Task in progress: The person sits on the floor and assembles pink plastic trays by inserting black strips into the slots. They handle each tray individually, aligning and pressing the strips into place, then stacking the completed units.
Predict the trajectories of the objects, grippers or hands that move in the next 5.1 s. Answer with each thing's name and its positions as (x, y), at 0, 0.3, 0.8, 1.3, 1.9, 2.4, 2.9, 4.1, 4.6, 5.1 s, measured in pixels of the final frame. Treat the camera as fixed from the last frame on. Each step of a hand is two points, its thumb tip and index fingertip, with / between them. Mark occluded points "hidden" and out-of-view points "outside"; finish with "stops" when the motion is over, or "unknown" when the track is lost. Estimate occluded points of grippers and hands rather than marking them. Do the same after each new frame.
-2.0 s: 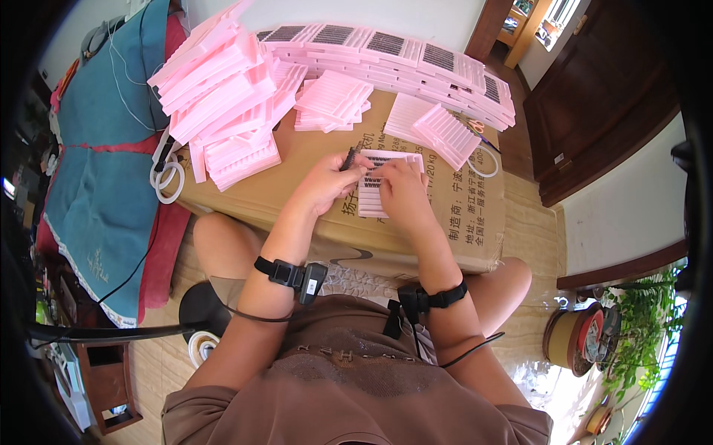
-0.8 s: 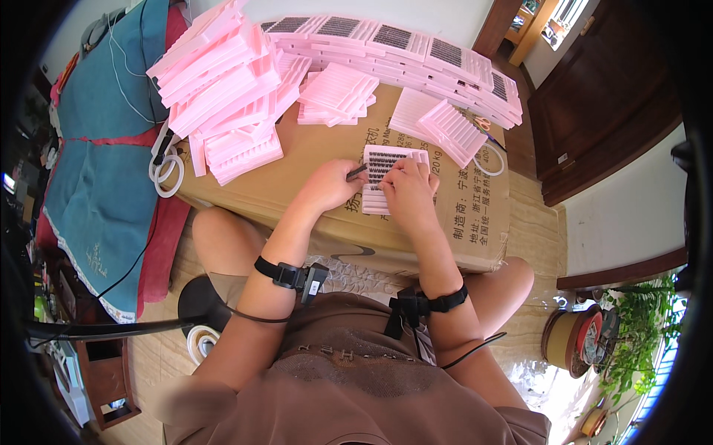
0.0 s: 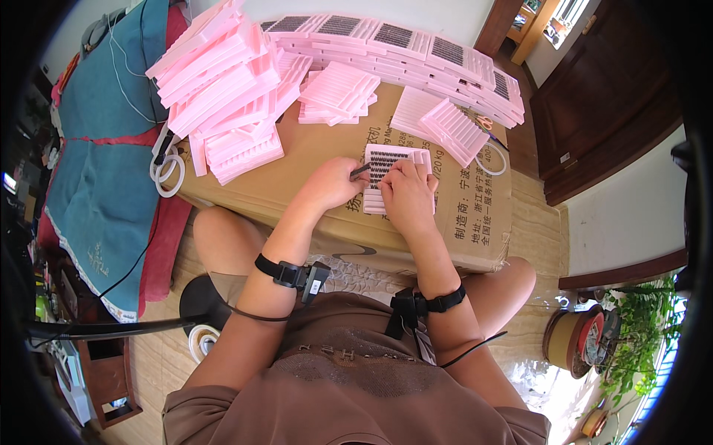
black lash strip: hidden hidden hidden hidden hidden hidden hidden (381, 178) (402, 187) (385, 190)
left hand: (364, 184)/(360, 180) (369, 184)/(361, 179) (370, 185)/(361, 179) (370, 185)/(362, 179) (369, 185)/(361, 180) (370, 185)/(361, 179) (370, 185)/(362, 179) (378, 175)/(398, 169) (362, 175)/(366, 171) (367, 181)/(360, 179)
right hand: (382, 186)/(386, 185) (382, 186)/(386, 185) (406, 192)/(411, 190) (402, 193)/(406, 191) (406, 188)/(410, 190) (415, 188)/(414, 189) (410, 189)/(398, 189) (383, 165)/(378, 165) (391, 187)/(393, 183) (380, 190)/(383, 189)

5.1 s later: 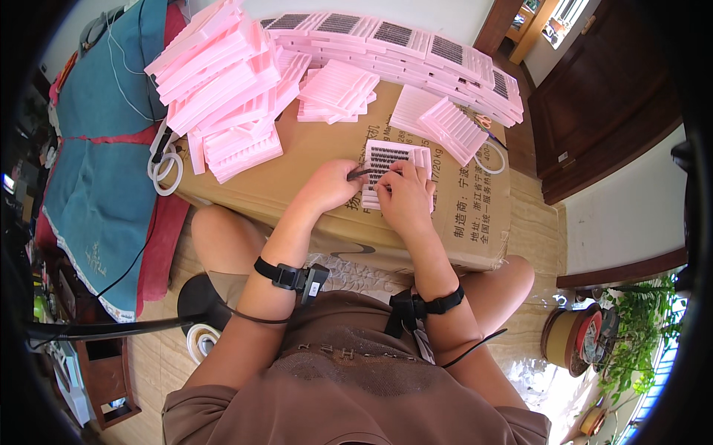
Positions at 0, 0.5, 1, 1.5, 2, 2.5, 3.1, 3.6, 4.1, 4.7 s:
bundle of black lash strips: (358, 175) (361, 175) (364, 175) (363, 174) (363, 174) (362, 174) (363, 165) (354, 150) (357, 171) (357, 175)
black lash strip: hidden hidden hidden hidden hidden hidden hidden (404, 149) (410, 174) (389, 187)
left hand: (366, 180)/(359, 178) (364, 186)/(361, 180) (367, 185)/(360, 178) (368, 185)/(359, 179) (368, 184)/(359, 176) (365, 185)/(358, 178) (377, 181)/(376, 177) (361, 153)/(374, 161) (366, 178)/(362, 177) (360, 186)/(362, 182)
right hand: (379, 188)/(382, 187) (380, 187)/(383, 188) (397, 197)/(406, 194) (410, 193)/(414, 194) (418, 192)/(418, 192) (391, 196)/(379, 191) (375, 160)/(371, 159) (413, 143)/(410, 140) (405, 174)/(399, 169) (380, 188)/(383, 188)

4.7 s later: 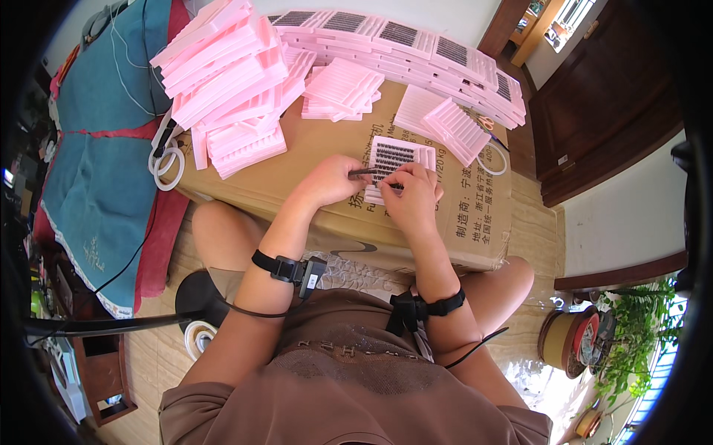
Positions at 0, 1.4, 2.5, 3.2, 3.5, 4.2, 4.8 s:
bundle of black lash strips: (360, 174) (362, 177) (364, 175) (354, 169) (370, 162) (371, 161) (364, 178)
black lash strip: hidden hidden hidden hidden hidden (379, 172) (407, 190)
left hand: (364, 184)/(365, 180) (365, 188)/(366, 182) (370, 186)/(364, 181) (369, 179)/(369, 174) (372, 172)/(378, 175) (374, 160)/(388, 173) (367, 191)/(365, 189)
right hand: (383, 187)/(386, 187) (384, 189)/(385, 192) (409, 197)/(415, 199) (411, 190)/(423, 189) (381, 168)/(383, 166) (391, 160)/(383, 161) (398, 192)/(401, 190)

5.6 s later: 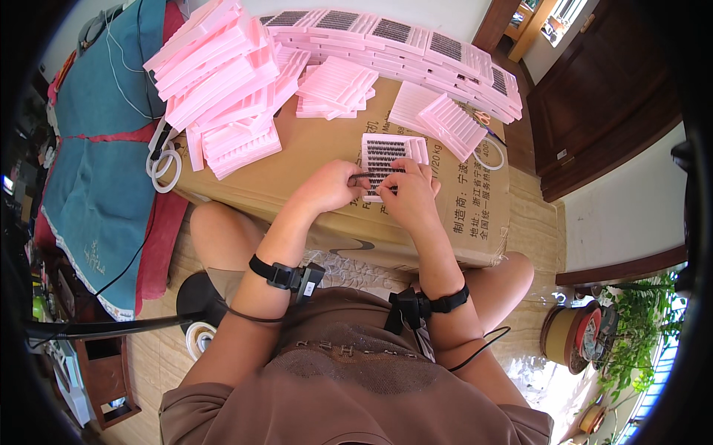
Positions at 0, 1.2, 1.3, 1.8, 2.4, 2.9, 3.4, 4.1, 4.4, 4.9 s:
pink slotted plastic tray: (396, 168) (395, 169) (395, 170) (395, 168) (395, 169) (397, 168) (500, 76) (465, 58) stops
bundle of black lash strips: (360, 177) (363, 177) (363, 178) (361, 177) (360, 179) (335, 163) stops
left hand: (361, 190)/(364, 185) (363, 190)/(361, 184) (362, 191)/(360, 185) (364, 190)/(363, 184) (363, 191)/(362, 182) (355, 168)/(351, 172) (349, 163)/(343, 170) stops
right hand: (383, 191)/(385, 191) (411, 195)/(413, 193) (411, 195)/(414, 192) (429, 195)/(419, 193) (421, 193)/(408, 187) (415, 203)/(418, 198) (517, 107)/(520, 104) (436, 53)/(441, 49) (454, 93)/(462, 95) (468, 149)/(467, 145)

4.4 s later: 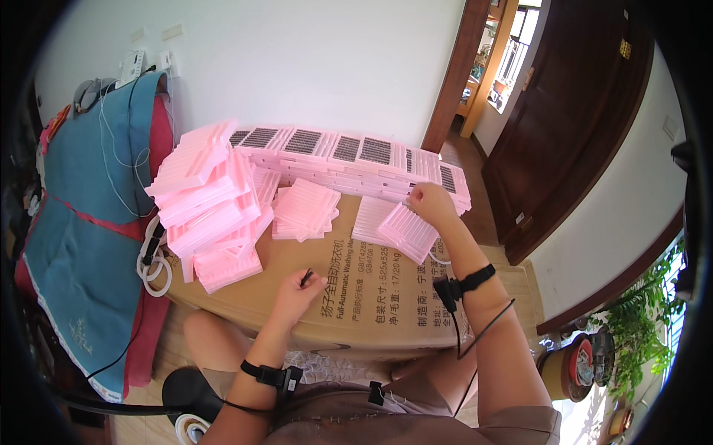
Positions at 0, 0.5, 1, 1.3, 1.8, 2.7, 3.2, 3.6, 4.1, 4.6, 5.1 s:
pink slotted plastic tray: (408, 233) (412, 228) (397, 287) (360, 301) (359, 303) (359, 303) (367, 305) stops
bundle of black lash strips: (305, 278) (305, 277) (311, 264) (312, 277) (344, 284) (315, 257) (326, 270) stops
black lash strip: hidden hidden hidden hidden hidden (383, 264) (363, 273) (357, 282) stops
left hand: (325, 281)/(319, 286) (323, 277)/(318, 283) (320, 266)/(326, 273) (316, 270)/(331, 280) (350, 287)/(357, 294) (321, 262)/(329, 266) (335, 279)/(331, 274) (337, 278)/(333, 275) (333, 283)/(333, 277) (336, 286)/(333, 277) (341, 285)/(332, 279)
right hand: (408, 202)/(415, 201) (424, 250)/(422, 247) (440, 299)/(434, 295) (403, 282)/(393, 275) (346, 278)/(344, 282) (382, 254)/(372, 249) (360, 275)/(359, 273) (350, 282)/(352, 281) (350, 281)/(352, 282) (350, 281)/(352, 283) (352, 286)/(358, 284)

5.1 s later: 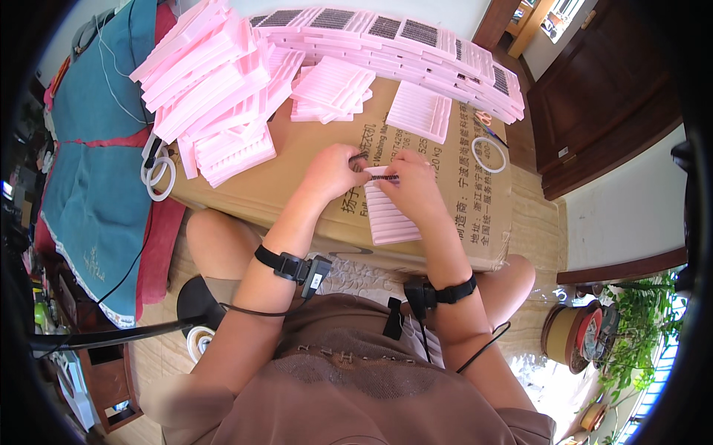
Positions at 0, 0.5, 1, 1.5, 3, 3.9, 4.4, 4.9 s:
bundle of black lash strips: (358, 159) (356, 159) (356, 158) (355, 157) (344, 154) (357, 167) stops
black lash strip: hidden hidden hidden hidden (407, 145) (387, 178) stops
left hand: (368, 178)/(358, 170) (368, 178)/(359, 172) (367, 178)/(358, 171) (366, 179)/(359, 171) (348, 157)/(355, 160) (360, 177)/(362, 174) (368, 177)/(362, 171) (368, 177)/(362, 174)
right hand: (382, 180)/(389, 178) (405, 174)/(410, 175) (404, 172)/(411, 174) (415, 177)/(402, 174) (406, 148)/(402, 143) (382, 178)/(384, 180) (382, 178)/(384, 180) (404, 182)/(410, 177)

